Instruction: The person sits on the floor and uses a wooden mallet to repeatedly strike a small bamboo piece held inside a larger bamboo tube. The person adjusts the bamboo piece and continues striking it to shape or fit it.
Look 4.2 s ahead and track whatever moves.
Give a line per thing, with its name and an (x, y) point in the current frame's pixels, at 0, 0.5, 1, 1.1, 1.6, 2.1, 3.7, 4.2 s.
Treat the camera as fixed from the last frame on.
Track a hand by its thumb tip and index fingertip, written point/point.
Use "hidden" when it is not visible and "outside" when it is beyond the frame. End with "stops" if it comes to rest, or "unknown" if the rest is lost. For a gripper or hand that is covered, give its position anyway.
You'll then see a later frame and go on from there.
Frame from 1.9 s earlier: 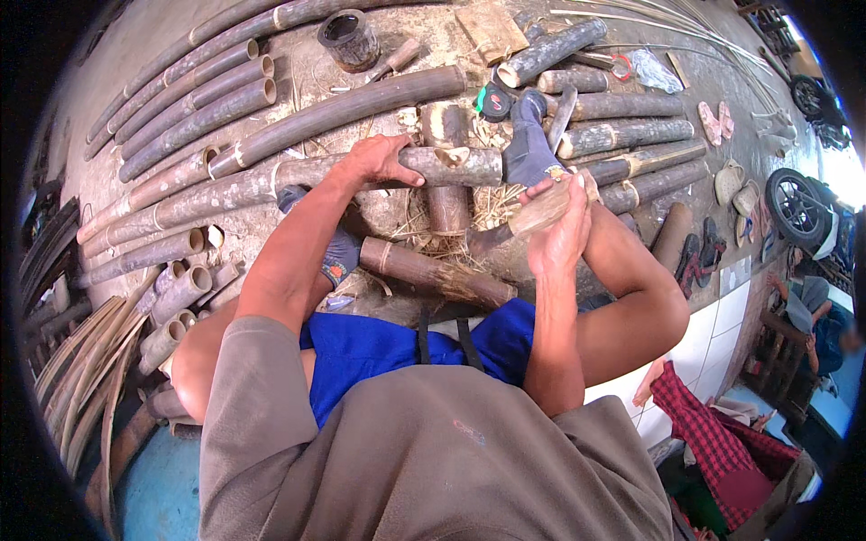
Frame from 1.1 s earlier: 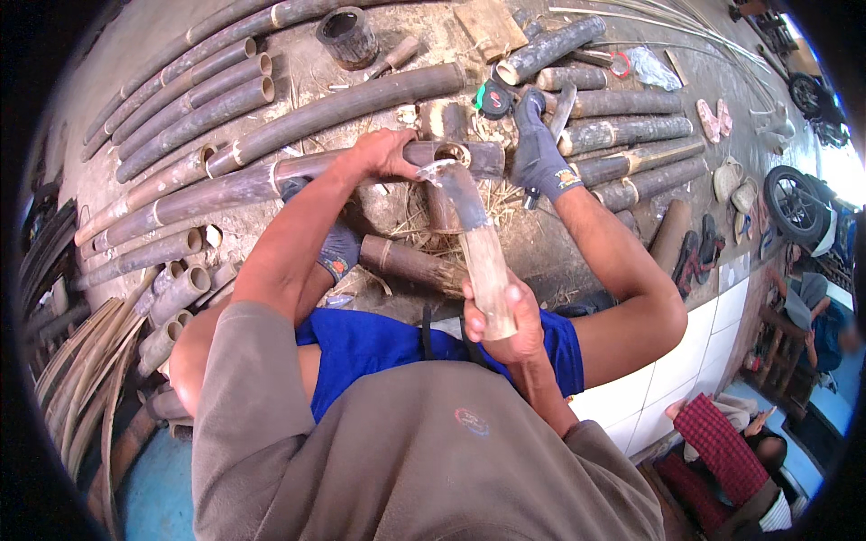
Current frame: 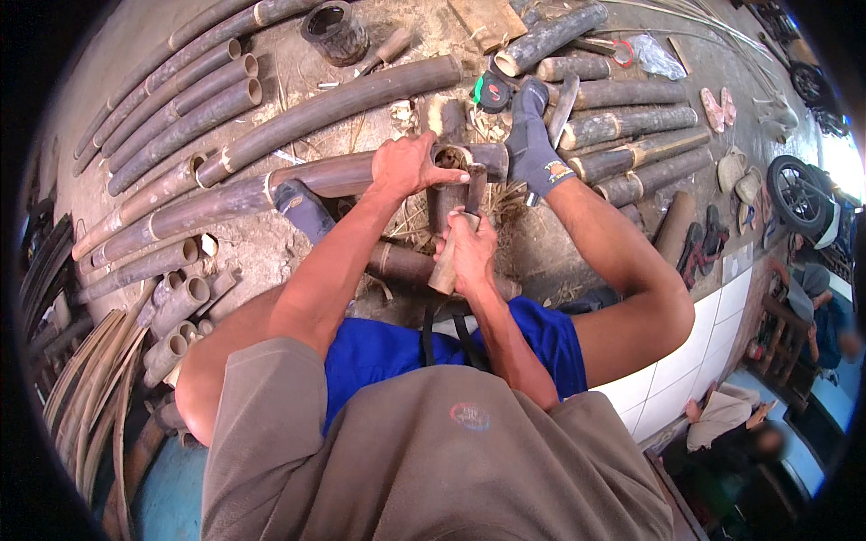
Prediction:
wooden-handled carving knife: (461, 230) (505, 210) (523, 183) (520, 177) (457, 223) (407, 167) (464, 241) (515, 69)
left hand: (466, 182)/(428, 144) (471, 168)/(427, 148) (467, 159)/(431, 153) (465, 158)/(432, 153) (436, 188)/(430, 142) (427, 175)/(426, 148) (434, 197)/(414, 158) (507, 53)/(503, 92)
right hand: (450, 212)/(455, 211) (487, 204)/(486, 203) (499, 182)/(502, 177) (500, 177)/(502, 175) (442, 233)/(447, 220) (422, 131)/(416, 143) (456, 207)/(456, 211) (545, 47)/(523, 51)

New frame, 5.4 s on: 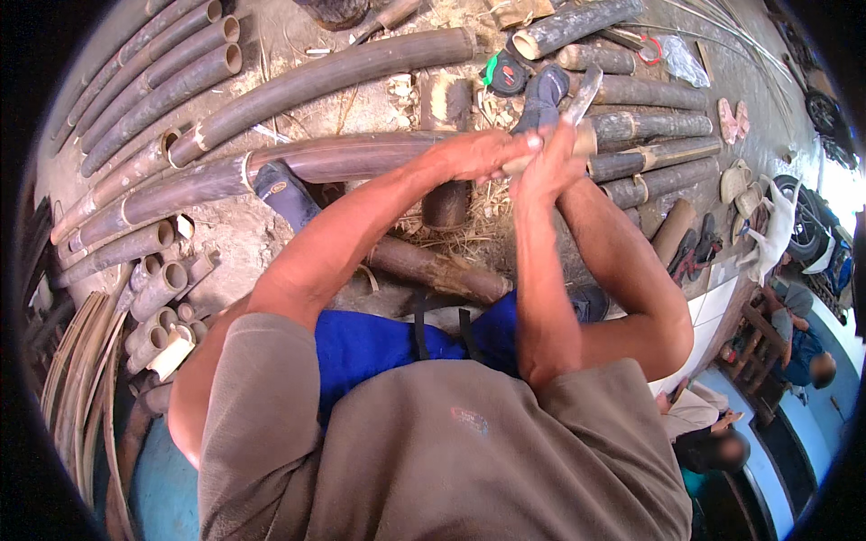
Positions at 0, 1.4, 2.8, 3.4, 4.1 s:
wooden-handled carving knife: (530, 156) (520, 130) (477, 267) stops
long bamboo pole with a carved hole: (267, 169) (267, 169) (267, 169) (247, 163) (139, 84)
medium-length dark bamboo tube: (319, 74) (319, 74) (306, 78) (570, 254) (526, 213)
left hand: (537, 142)/(504, 177) (526, 113)/(505, 157) (277, 102)/(283, 57) (406, 166)/(403, 101) outside
right hand: (562, 119)/(546, 131) (546, 79)/(538, 82) (474, 187)/(513, 140) (538, 377)/(555, 336) (512, 383)/(558, 345)

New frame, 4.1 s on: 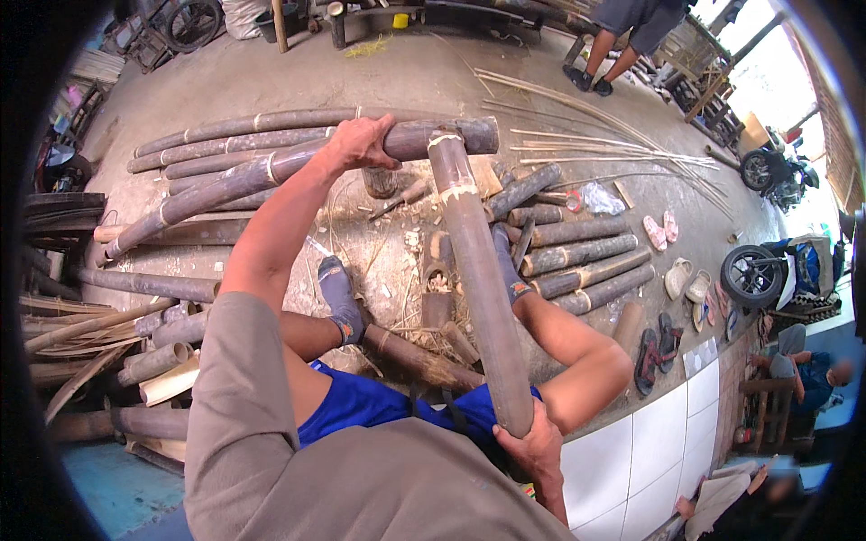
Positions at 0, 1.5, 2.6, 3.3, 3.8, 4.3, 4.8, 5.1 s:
long bamboo pole with a carved hole: (281, 164) (210, 170) (167, 169) (221, 195) (231, 194) (237, 199) stops
medium-length dark bamboo tube: (480, 277) (462, 213) (465, 224) (448, 255) (456, 253) (460, 247) (462, 256) (467, 258)
left hand: (392, 168)/(386, 130) (379, 143)/(365, 78) (331, 113)/(327, 35) (401, 195)/(379, 126) (408, 199)/(389, 126) (429, 204)/(405, 135) (433, 215)/(400, 148) (429, 218)/(407, 143)
right hand: (493, 429)/(528, 398) (453, 249)/(483, 228) (444, 275)/(476, 233) (567, 185)/(549, 162) (441, 33)/(501, 40) (471, 66)/(518, 81) (495, 96)/(528, 126) (511, 100)/(548, 125)

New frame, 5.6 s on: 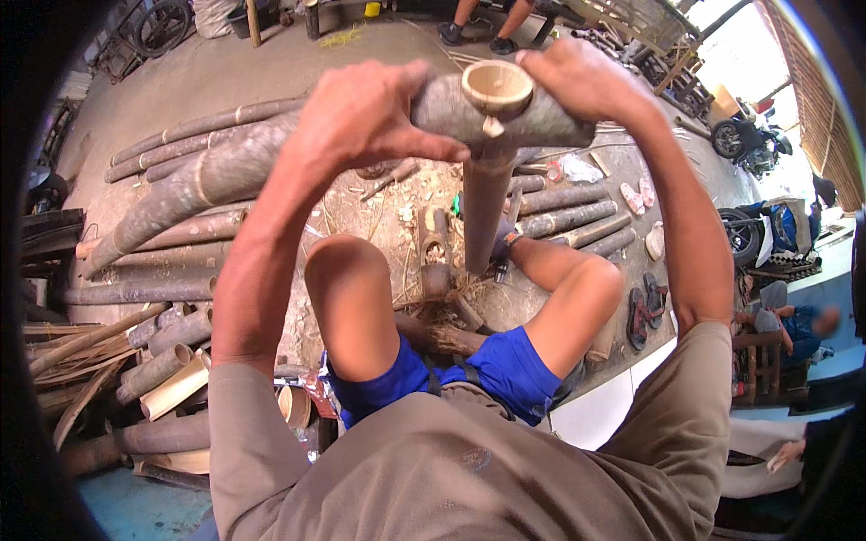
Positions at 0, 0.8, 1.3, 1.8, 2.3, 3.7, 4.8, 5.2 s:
long bamboo pole with a carved hole: (241, 162) (253, 103) (280, 115) (314, 222) (307, 271) (293, 254) (292, 269) (301, 271)
medium-length dark bamboo tube: (486, 200) (492, 177) (523, 213) (575, 294) (488, 159) (439, 116) (490, 107) (489, 117)
left hand: (445, 165)/(418, 99) (420, 78)/(420, 24) (445, 98)/(423, 63) (443, 231)/(426, 206) (435, 286)/(414, 261) (416, 250)/(397, 228) (422, 278)/(405, 253) (480, 238)/(455, 205)
right hand: (518, 67)/(545, 87) (472, 288)/(510, 244) (515, 334)/(545, 263) (596, 263)/(543, 254) (499, 208)/(497, 204) (460, 215)/(459, 220) (460, 172)/(483, 158) (469, 156)/(486, 142)

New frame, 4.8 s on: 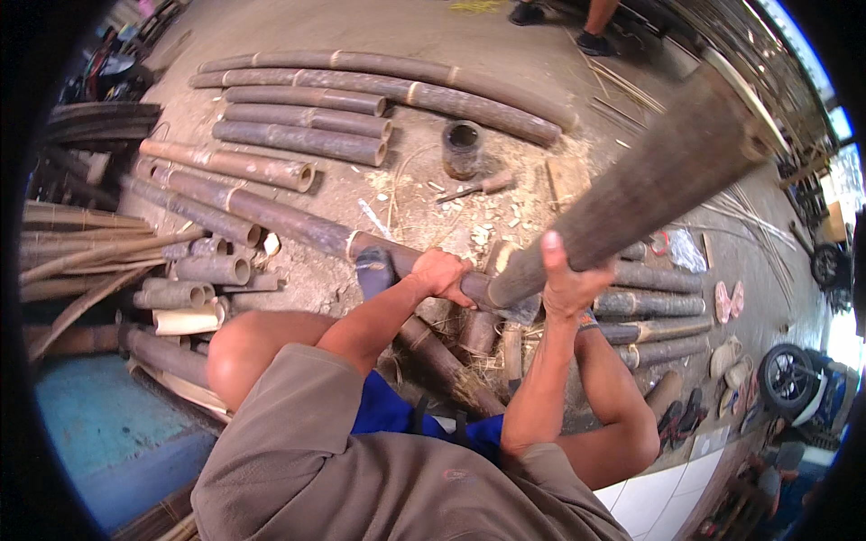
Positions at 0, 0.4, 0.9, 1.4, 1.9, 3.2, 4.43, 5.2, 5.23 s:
wooden-handled carving knife: (511, 362) (511, 362) (511, 362) (511, 362) (510, 354) (468, 344) (539, 336) (469, 346) (471, 346)
long bamboo pole with a carved hole: (341, 241) (350, 245) (350, 245) (350, 245) (350, 245) (354, 246) stops
medium-length dark bamboo tube: (625, 206) (618, 200) (535, 103) (359, 161) (361, 184) stops
left hand: (469, 311)/(463, 273) (545, 306)/(535, 252) (569, 246)/(537, 208) (380, 161)/(354, 179) (477, 274)/(469, 235) (491, 318)/(484, 278) (507, 298)/(482, 285) (492, 312)/(490, 281) (494, 313)/(490, 282)
right hand: (550, 238)/(587, 223) (568, 224)/(598, 205) (572, 201)/(610, 171) (492, 381)/(508, 367) (500, 352)/(527, 328) (467, 328)/(471, 331) (523, 328)/(532, 328) (465, 337)/(470, 338) (467, 335)/(474, 337)

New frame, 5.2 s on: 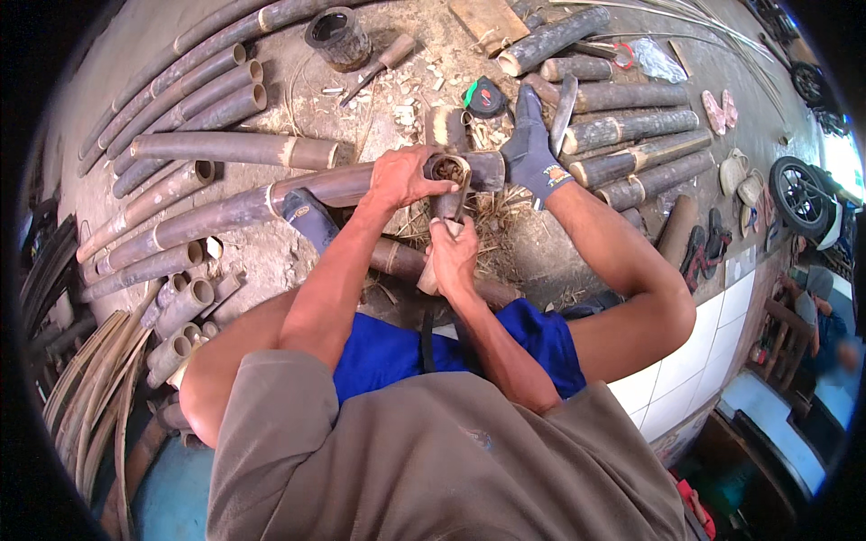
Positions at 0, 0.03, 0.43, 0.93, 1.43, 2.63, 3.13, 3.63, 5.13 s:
wooden-handled carving knife: (447, 237) (449, 236) (482, 231) (461, 233) (521, 189) (500, 74) (430, 117) (495, 121) (444, 130)
left hand: (455, 189)/(440, 156) (457, 189)/(441, 156) (464, 185)/(434, 154) (464, 184)/(436, 154) (465, 167)/(432, 158) (483, 54)/(489, 107) (397, 111)/(452, 124) (485, 102)/(496, 147) (432, 111)/(435, 115)
right hand: (438, 228)/(445, 226) (440, 225)/(449, 223) (463, 223)/(472, 218) (447, 217)/(458, 215) (493, 194)/(501, 179) (520, 44)/(515, 46) (384, 98)/(393, 102) (487, 79)/(487, 83) (424, 82)/(424, 82)

